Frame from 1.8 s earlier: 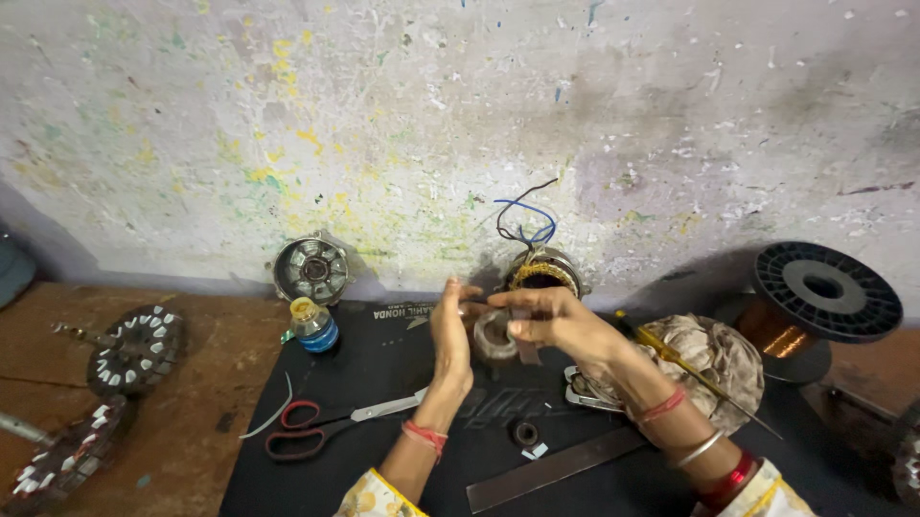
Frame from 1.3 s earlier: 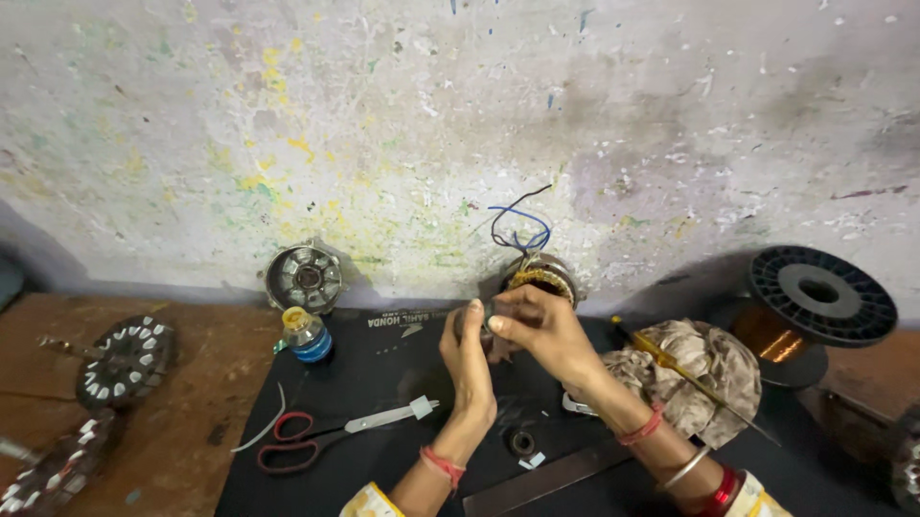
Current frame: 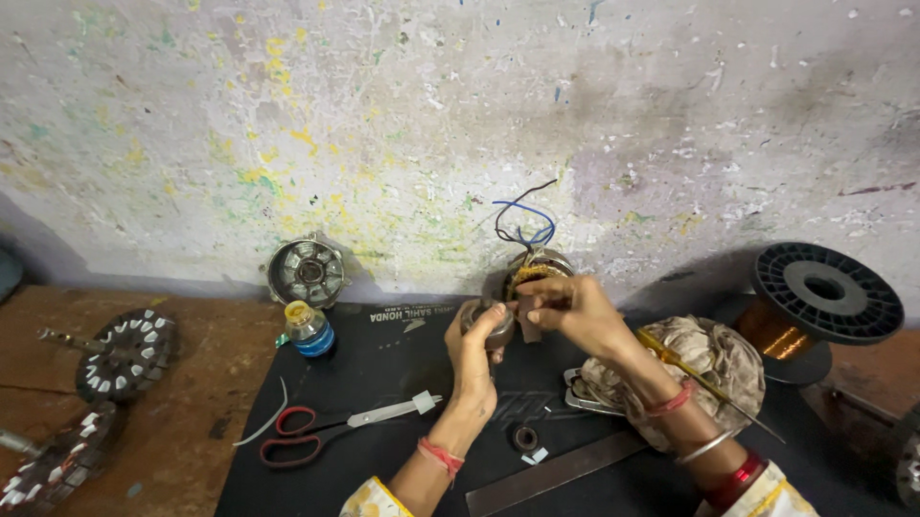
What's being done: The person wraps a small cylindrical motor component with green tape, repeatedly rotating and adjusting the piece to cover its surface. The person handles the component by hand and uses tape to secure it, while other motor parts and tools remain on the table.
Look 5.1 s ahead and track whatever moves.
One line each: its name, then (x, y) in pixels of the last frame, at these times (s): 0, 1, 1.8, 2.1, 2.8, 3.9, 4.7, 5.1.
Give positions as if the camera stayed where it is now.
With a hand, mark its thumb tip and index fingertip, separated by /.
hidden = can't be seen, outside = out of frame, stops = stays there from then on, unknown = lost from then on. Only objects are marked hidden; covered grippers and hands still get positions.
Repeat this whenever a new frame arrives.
green and brown tape strip: (528, 319) (530, 297) (509, 329) (506, 331) (507, 342) (510, 339) (520, 354) (520, 348)
left hand: (497, 307)/(500, 309) (451, 299)/(483, 309) (458, 302)/(481, 309) (462, 300)/(486, 311) (472, 307)/(491, 315) (466, 305)/(491, 310) (456, 305)/(480, 312) (451, 306)/(478, 311)
right hand: (533, 318)/(521, 290) (541, 289)/(530, 275) (508, 314)/(502, 293) (508, 310)/(513, 311) (510, 319)/(499, 309) (497, 302)/(480, 302) (499, 320)/(479, 302) (493, 321)/(475, 302)

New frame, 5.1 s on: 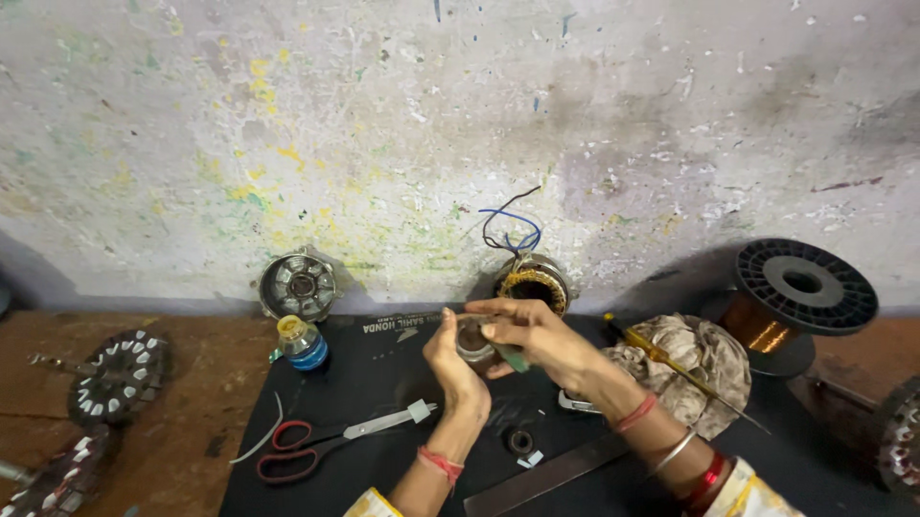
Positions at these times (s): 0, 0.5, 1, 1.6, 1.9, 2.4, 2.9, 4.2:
cylindrical metal motor rotor: (476, 342) (481, 344) (486, 345) (482, 347) (495, 352) (497, 350) (471, 337) (488, 341)
green and brown tape strip: (512, 355) (514, 349) (507, 347) (511, 350) (506, 347) (506, 341) (528, 317) (506, 346)
left hand: (444, 315)/(471, 319) (447, 312)/(477, 319) (454, 312)/(485, 320) (451, 314)/(485, 320) (467, 319)/(493, 320) (468, 315)/(497, 318) (440, 309)/(473, 315) (470, 308)/(494, 321)
right hand: (485, 329)/(467, 310) (491, 325)/(478, 312) (493, 318)/(491, 308) (492, 322)/(495, 305) (495, 311)/(502, 304) (501, 307)/(497, 297) (527, 285)/(516, 283) (499, 314)/(501, 317)

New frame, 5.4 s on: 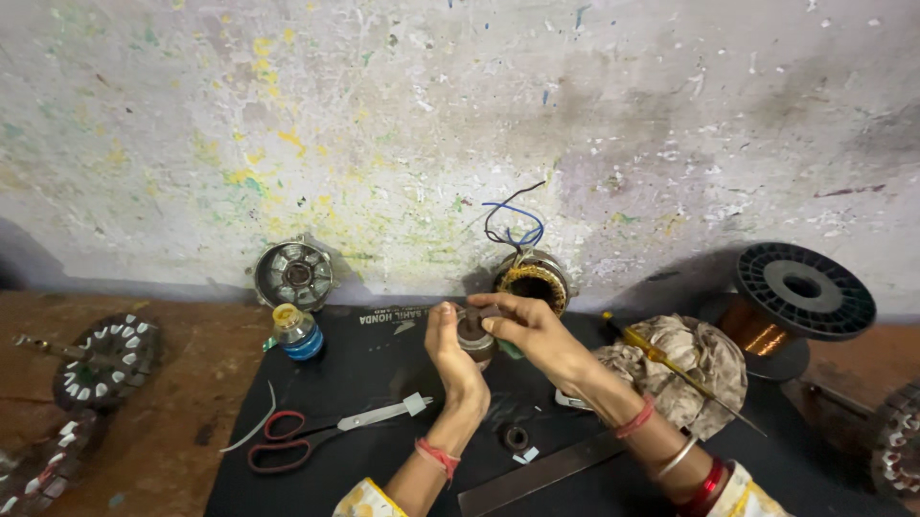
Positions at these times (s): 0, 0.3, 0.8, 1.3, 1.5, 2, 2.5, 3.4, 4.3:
cylindrical metal motor rotor: (476, 337) (493, 341) (497, 342) (493, 345) (472, 339) (498, 342) (472, 323) (484, 338) (477, 340)
green and brown tape strip: (502, 336) (493, 324) (498, 325) (494, 329) (493, 347) (519, 316) (514, 340) (509, 336) (496, 322)
left hand: (444, 310)/(461, 314) (465, 309)/(483, 316) (471, 314)/(482, 319) (467, 316)/(478, 323) (444, 311)/(461, 317) (475, 307)/(490, 316) (444, 303)/(470, 309) (464, 302)/(479, 314) (452, 299)/(473, 312)
right hand: (490, 325)/(473, 307) (495, 305)/(485, 297) (502, 304)/(491, 298) (492, 307)/(484, 300) (485, 324)/(471, 314) (517, 298)/(502, 298) (498, 306)/(496, 303) (500, 308)/(496, 311) (501, 321)/(488, 299)

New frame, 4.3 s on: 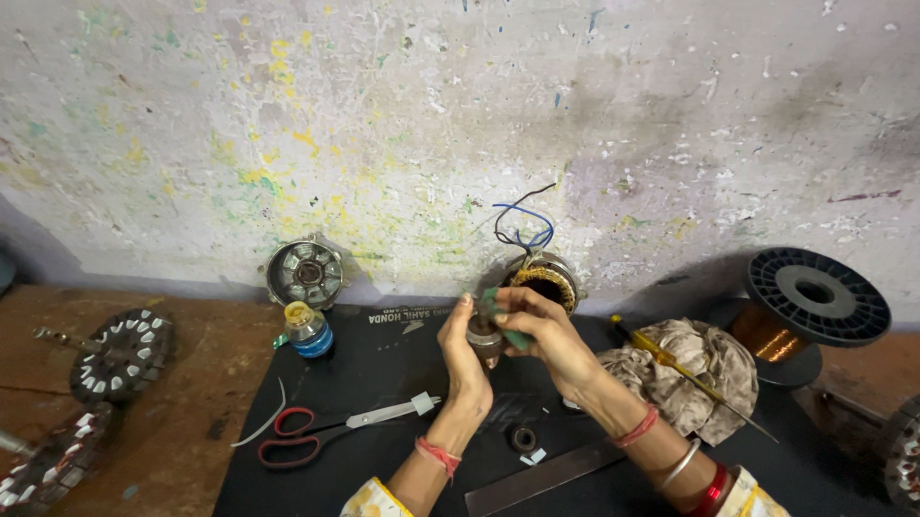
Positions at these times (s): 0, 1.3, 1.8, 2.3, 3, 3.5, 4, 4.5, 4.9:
cylindrical metal motor rotor: (484, 337) (487, 337) (500, 346) (502, 348) (503, 346) (502, 345) (512, 350) (477, 328) (476, 332)
green and brown tape strip: (503, 320) (493, 311) (501, 304) (502, 309) (503, 307) (502, 311) (500, 301) (545, 301) (527, 320)
left hand: (460, 297)/(480, 310) (457, 307)/(483, 305) (472, 309)/(495, 304) (477, 310)/(498, 307) (472, 306)/(498, 309) (470, 305)/(497, 309) (484, 312)/(512, 326) (450, 301)/(479, 306) (453, 306)/(472, 310)
right hand: (508, 319)/(496, 297) (501, 320)/(479, 307) (504, 309)/(482, 303) (502, 304)/(483, 295) (503, 310)/(480, 301) (504, 309)/(483, 302) (507, 305)/(493, 305) (540, 280)/(528, 278) (521, 295)/(517, 294)

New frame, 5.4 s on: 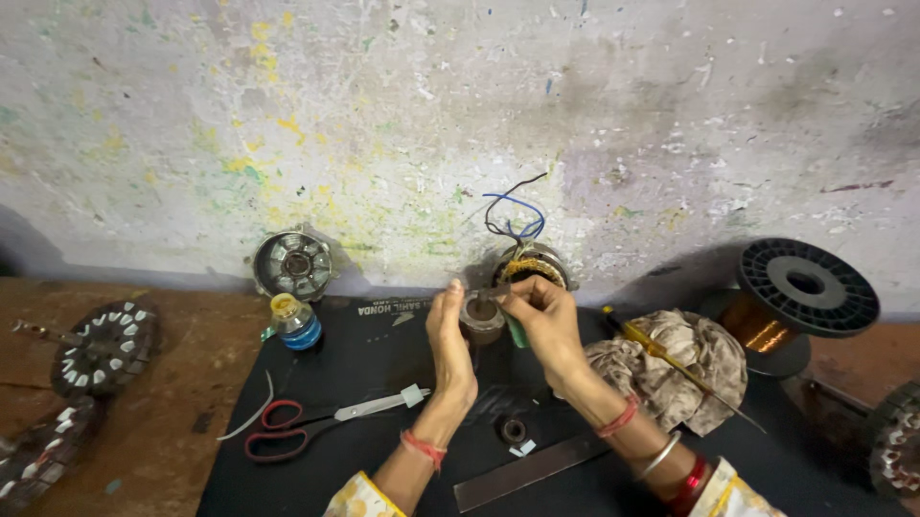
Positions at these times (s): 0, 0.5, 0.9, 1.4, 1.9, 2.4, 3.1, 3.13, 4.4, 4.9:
cylindrical metal motor rotor: (483, 317) (482, 328) (459, 322) (456, 322) (468, 329) (479, 332) (498, 343) (496, 342) (472, 318) (470, 328)
green and brown tape strip: (515, 325) (502, 331) (479, 329) (476, 332) (491, 340) (496, 340) (519, 307) (521, 306) (508, 330) (500, 340)
left hand: (451, 286)/(469, 298) (451, 293)/(481, 308) (422, 299)/(449, 302) (420, 297)/(448, 305) (434, 298)/(460, 308) (450, 300)/(478, 307) (472, 301)/(501, 324) (469, 300)/(499, 322) (452, 291)/(467, 302) (444, 296)/(463, 303)
right hand: (504, 297)/(504, 299) (497, 299)/(477, 300) (475, 315)/(461, 295) (472, 321)/(458, 297) (478, 317)/(459, 304) (490, 306)/(470, 297) (515, 283)/(496, 284) (520, 282)/(500, 283) (505, 303)/(503, 293) (484, 317)/(465, 308)

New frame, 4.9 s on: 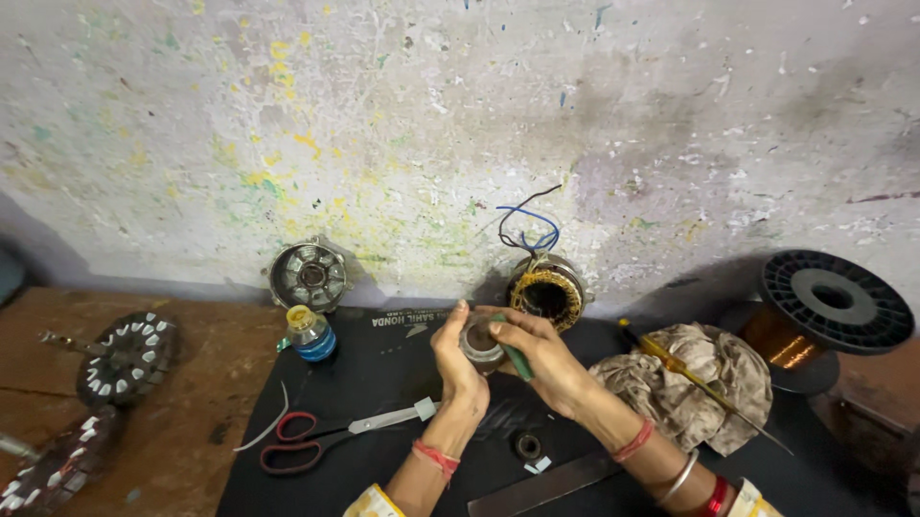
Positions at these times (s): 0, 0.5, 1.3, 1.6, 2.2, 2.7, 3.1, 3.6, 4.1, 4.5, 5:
cylindrical metal motor rotor: (483, 339) (491, 346) (490, 344) (493, 348) (508, 354) (508, 354) (503, 354) (495, 348) (499, 348) (484, 318) (524, 340)
green and brown tape strip: (513, 352) (511, 339) (498, 315) (500, 323) (511, 321) (507, 321) (511, 328) (510, 326) (534, 311) (552, 284) (551, 295)
left hand: (457, 306)/(476, 313) (466, 307)/(487, 314) (459, 302)/(485, 313) (467, 302)/(490, 314) (485, 311)/(508, 320) (483, 311)/(508, 323) (476, 310)/(503, 323) (462, 308)/(493, 319) (469, 298)/(509, 330) (461, 307)/(476, 295) (504, 317)/(512, 312)
right hand: (498, 329)/(478, 319) (500, 327)/(482, 320) (489, 313)/(477, 313) (487, 319)/(479, 311) (498, 314)/(490, 306) (496, 317)/(493, 301) (496, 323)/(491, 293) (499, 332)/(492, 292) (532, 293)/(533, 276) (553, 287)/(555, 267) (550, 285)/(552, 270)

